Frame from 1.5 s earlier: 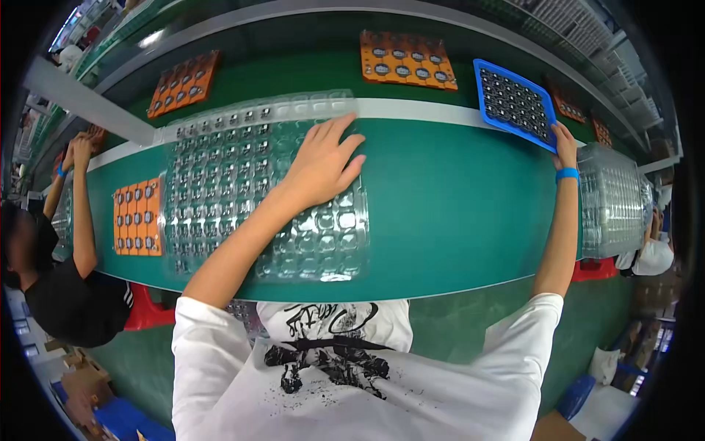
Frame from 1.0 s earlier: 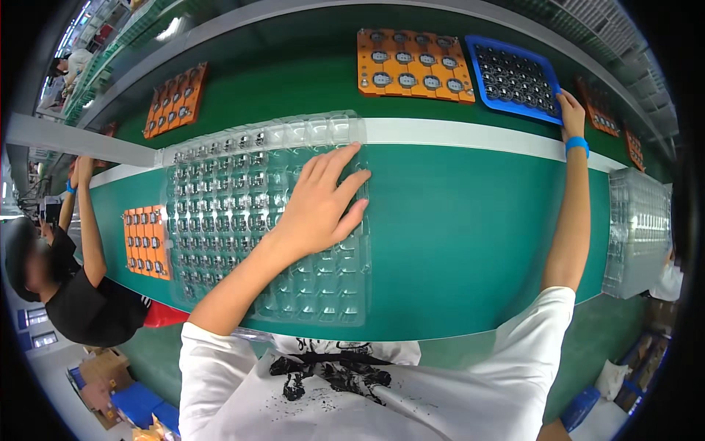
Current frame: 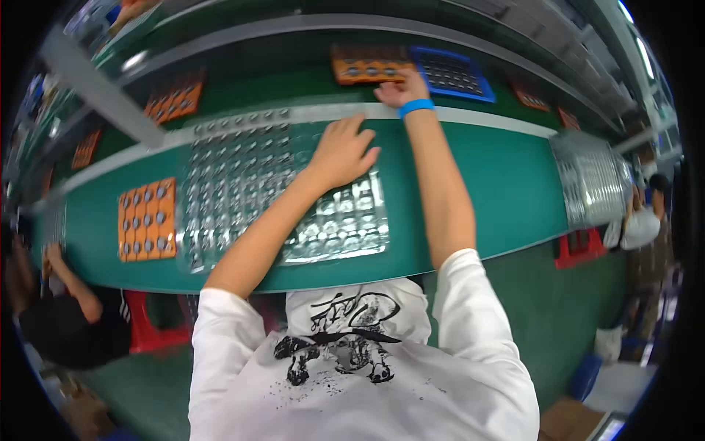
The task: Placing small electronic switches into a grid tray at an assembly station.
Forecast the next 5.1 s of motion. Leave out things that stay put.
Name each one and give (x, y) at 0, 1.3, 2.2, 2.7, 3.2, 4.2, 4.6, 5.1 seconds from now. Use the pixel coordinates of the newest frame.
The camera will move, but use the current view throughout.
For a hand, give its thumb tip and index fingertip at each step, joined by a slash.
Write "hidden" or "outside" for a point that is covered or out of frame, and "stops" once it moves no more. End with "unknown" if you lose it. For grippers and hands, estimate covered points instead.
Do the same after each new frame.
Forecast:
orange twelve-slot fixture: (372, 64) (454, 185) (435, 183) stops
small black and silver switch: hidden hidden hidden hidden hidden (259, 108) (403, 150) (399, 154)
small black and silver switch: hidden hidden hidden (215, 120) (210, 129) (205, 132) (212, 128) (211, 128)
left hand: (371, 150)/(368, 134) (207, 116)/(208, 99) (197, 142)/(199, 136) (211, 126)/(209, 123) (204, 134)/(206, 129) (199, 135)/(200, 133) (207, 129)/(207, 125) (205, 131)/(205, 127)
right hand: (396, 70)/(392, 79) (481, 222)/(475, 214) (292, 113)/(292, 114) (274, 112)/(276, 112) (271, 125)/(277, 126) (267, 110)/(267, 106) (421, 154)/(418, 150) (413, 160)/(411, 155)

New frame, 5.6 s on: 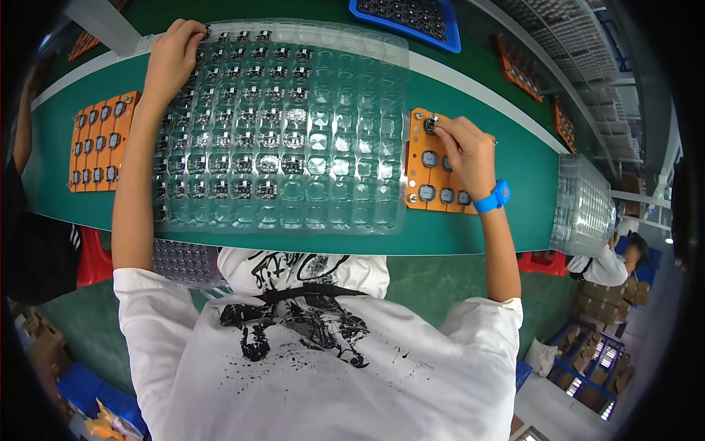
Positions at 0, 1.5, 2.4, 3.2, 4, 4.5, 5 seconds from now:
small black and silver switch: (206, 30) (120, 107) stops
left hand: (197, 34)/(199, 29) (113, 109)/(112, 109) (119, 105)/(119, 101) (105, 114)/(107, 109) (101, 115)/(103, 107) (201, 35)/(209, 25) (224, 35)/(225, 33)
right hand: (442, 130)/(442, 126) (466, 131)/(464, 127) (463, 136)/(463, 133) (475, 133)/(473, 119) (427, 102)/(425, 91) (313, 52)/(312, 50) (265, 24)/(271, 23)

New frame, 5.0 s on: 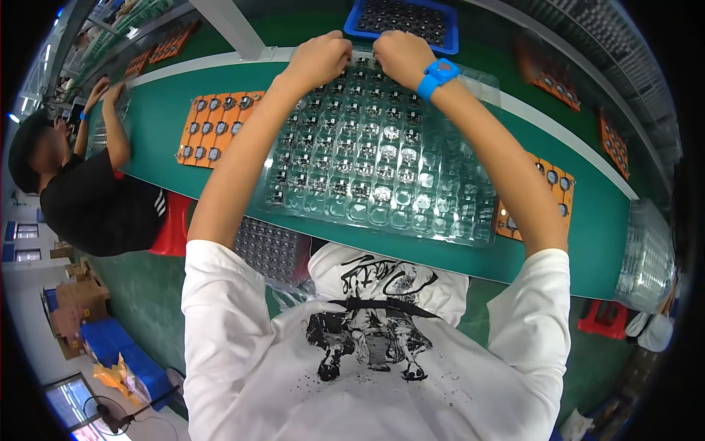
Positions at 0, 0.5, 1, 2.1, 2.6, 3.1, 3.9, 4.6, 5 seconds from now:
small black and silver switch: hidden hidden (543, 133) (552, 175) stops
right hand: (380, 54)/(385, 54) (367, 64)/(365, 62) (549, 139)/(549, 134) (562, 184)/(558, 177) (572, 189)/(572, 186) stops

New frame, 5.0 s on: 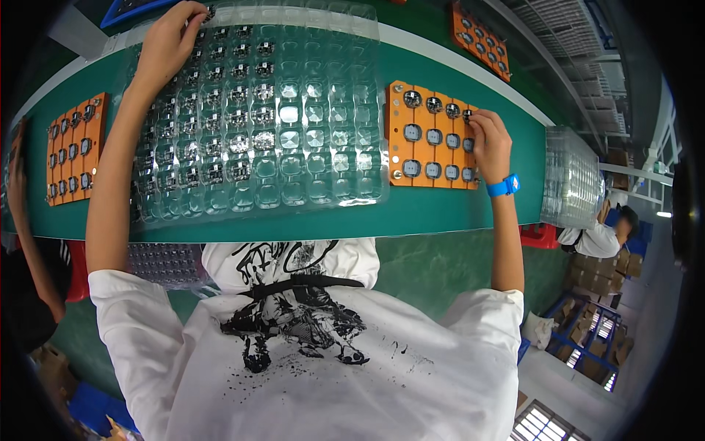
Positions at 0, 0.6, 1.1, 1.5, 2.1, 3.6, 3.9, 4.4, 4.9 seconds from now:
small black and silver switch: (209, 13) (209, 12) (210, 12) (203, 13) (51, 122) (58, 126) (56, 126) hidden hidden
left hand: (199, 16)/(202, 10) (198, 16)/(200, 10) (200, 16)/(202, 9) (193, 18)/(194, 10) (47, 127)/(47, 122) (52, 127)/(52, 126) (49, 124)/(50, 122) (63, 129)/(63, 125) (62, 126)/(63, 122)
right hand: (476, 123)/(474, 119) (479, 122)/(475, 117) (470, 120)/(472, 113) (458, 118)/(458, 111) (479, 109)/(475, 101) (513, 147)/(514, 142) stops

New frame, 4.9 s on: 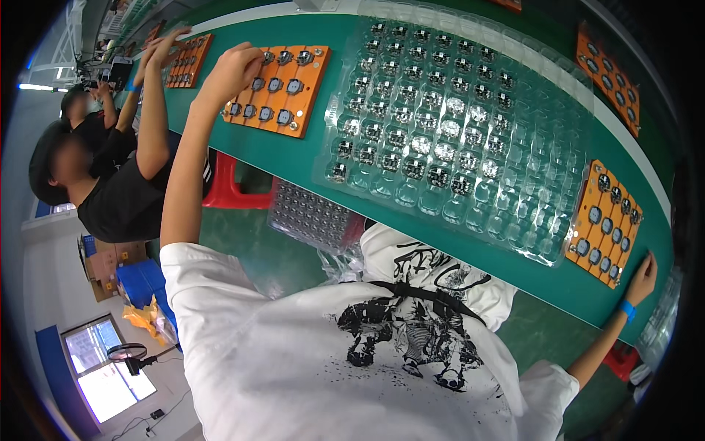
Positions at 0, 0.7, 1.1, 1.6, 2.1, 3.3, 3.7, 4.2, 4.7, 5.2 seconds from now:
small black and silver switch: hidden hidden hidden hidden hidden hidden hidden hidden (505, 36) (621, 230)
left hand: (258, 59)/(260, 56) (256, 63)/(262, 57) (237, 59)/(242, 52) (239, 61)/(243, 57) (238, 62)/(242, 58) (373, 22)/(376, 15) (371, 29)/(377, 23) (390, 19)/(391, 15) (399, 34)/(398, 29) (382, 13)/(384, 7)
right hand: (649, 258)/(651, 252) (649, 257)/(651, 250) (649, 256)/(651, 250) (648, 256)/(651, 250) (647, 257)/(649, 251) (485, 37)/(485, 28) (489, 48)/(491, 44) (468, 41)/(468, 38) (521, 48)/(527, 47) (624, 239)/(626, 235)

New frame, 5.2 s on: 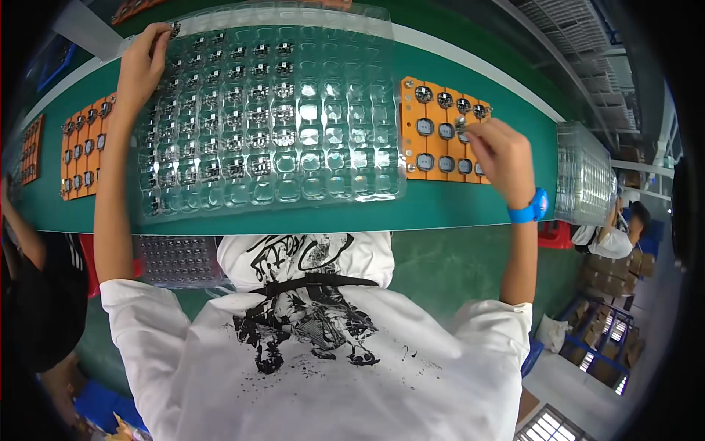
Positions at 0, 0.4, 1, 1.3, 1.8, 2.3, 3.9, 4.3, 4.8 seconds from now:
small black and silver switch: (462, 126) (422, 124) stops
small black and silver switch: (175, 28) (171, 28) (77, 133) (70, 157) (71, 155) (71, 154) hidden (71, 156) (73, 153)
left hand: (166, 37)/(168, 30) (161, 36)/(162, 30) (69, 138)/(68, 132) (62, 164)/(62, 160) (66, 161)/(66, 155) (64, 162)/(65, 153) (72, 155)/(73, 151) (52, 169)/(53, 150) (66, 163)/(68, 155)
right hand: (473, 134)/(474, 129) (437, 134)/(436, 130) (439, 129)/(437, 125) (443, 125)/(442, 124) (468, 123)/(466, 119) (483, 129)/(480, 121) (461, 134)/(460, 130) (458, 136)/(456, 131) (471, 134)/(469, 117)

